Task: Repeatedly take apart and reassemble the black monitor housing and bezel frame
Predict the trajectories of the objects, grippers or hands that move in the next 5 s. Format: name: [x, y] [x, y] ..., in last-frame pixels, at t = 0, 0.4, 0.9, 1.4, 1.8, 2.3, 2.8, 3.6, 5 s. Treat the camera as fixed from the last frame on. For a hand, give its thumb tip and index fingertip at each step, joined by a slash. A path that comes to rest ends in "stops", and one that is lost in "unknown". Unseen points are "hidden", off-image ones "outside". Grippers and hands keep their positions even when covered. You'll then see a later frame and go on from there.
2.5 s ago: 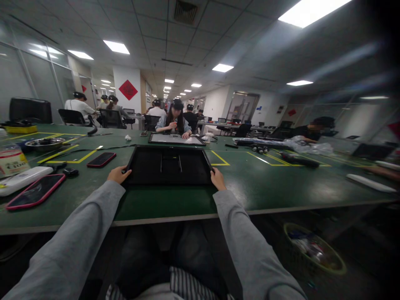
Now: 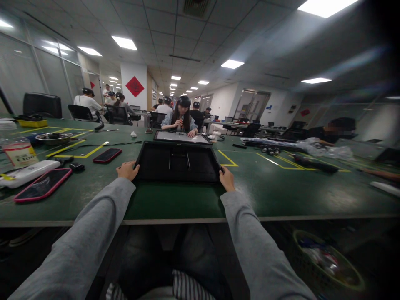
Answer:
black monitor back housing: [178, 163] [178, 164] [178, 163] [178, 164] [178, 163] [179, 163] [177, 163] [178, 164] [214, 168]
black monitor bezel frame: [178, 161] [178, 162] [178, 162] [178, 162] [179, 158] [178, 161] [177, 162] [178, 162] [214, 167]
left hand: [139, 165]/[137, 162] [139, 166]/[136, 163] [139, 166]/[136, 163] [139, 166]/[136, 163] [139, 163]/[137, 160] [139, 165]/[137, 163] [137, 165]/[134, 163] [138, 169]/[134, 165] [163, 165]/[167, 166]
right hand: [221, 171]/[221, 166] [221, 172]/[221, 167] [221, 172]/[220, 167] [221, 172]/[220, 167] [222, 170]/[222, 164] [221, 171]/[220, 166] [220, 172]/[219, 167] [221, 173]/[221, 168] [176, 176]/[175, 165]

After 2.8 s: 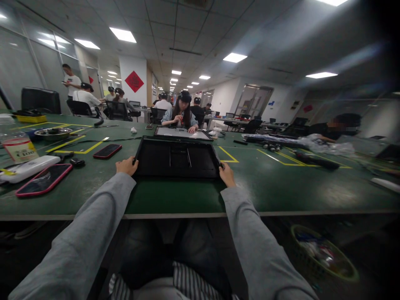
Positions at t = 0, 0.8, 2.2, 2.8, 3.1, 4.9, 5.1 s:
black monitor back housing: [178, 159] [179, 160] [215, 164] [247, 163] [260, 164] [190, 166] [181, 165]
black monitor bezel frame: [178, 157] [179, 158] [215, 163] [247, 162] [260, 163] [190, 165] [181, 163]
left hand: [138, 161]/[135, 158] [138, 164]/[134, 161] [164, 161]/[167, 162] [163, 162]/[166, 164] [163, 163]/[166, 164] [148, 160]/[149, 156] [139, 160]/[139, 155]
right hand: [221, 168]/[220, 163] [222, 169]/[222, 164] [177, 172]/[176, 161] [216, 169]/[215, 162] [229, 170]/[231, 167] [142, 185]/[151, 168] [174, 171]/[179, 161]

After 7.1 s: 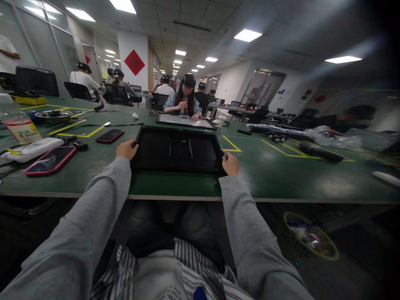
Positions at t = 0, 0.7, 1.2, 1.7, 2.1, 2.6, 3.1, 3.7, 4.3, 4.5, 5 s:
black monitor back housing: [179, 150] [179, 150] [180, 149] [180, 149] [180, 149] [180, 149] [179, 149] [192, 151] [254, 158] [266, 156] [274, 158]
black monitor bezel frame: [179, 148] [179, 148] [179, 146] [185, 127] [180, 145] [180, 147] [179, 147] [192, 149] [254, 156] [266, 154] [278, 155]
left hand: [138, 145]/[135, 140] [141, 146]/[136, 146] [138, 145]/[137, 143] [134, 134]/[130, 126] [139, 144]/[139, 143] [139, 146]/[137, 145] [137, 146]/[135, 145] [152, 148]/[149, 149] unknown
right hand: [224, 157]/[224, 151] [228, 155]/[226, 154] [225, 156]/[226, 152] [240, 149]/[248, 139] [226, 156]/[227, 150] [226, 158]/[225, 152] [224, 158]/[224, 152] [222, 152]/[221, 146] [222, 162]/[222, 154] [236, 160]/[237, 156] [247, 155]/[252, 157]

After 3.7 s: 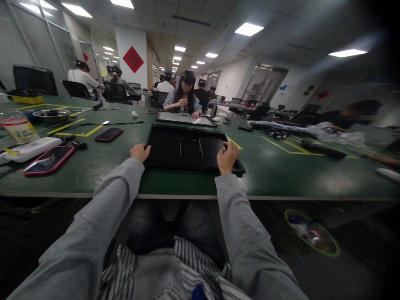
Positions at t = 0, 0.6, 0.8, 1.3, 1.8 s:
black monitor back housing: [191, 149] [254, 155] [266, 153] [275, 155] [275, 155]
black monitor bezel frame: [191, 148] [254, 153] [266, 151] [279, 152] [262, 110]
right hand: [222, 150]/[221, 144] [222, 160]/[222, 152] [236, 158]/[238, 153] [247, 153]/[252, 155] [233, 144]/[236, 146]

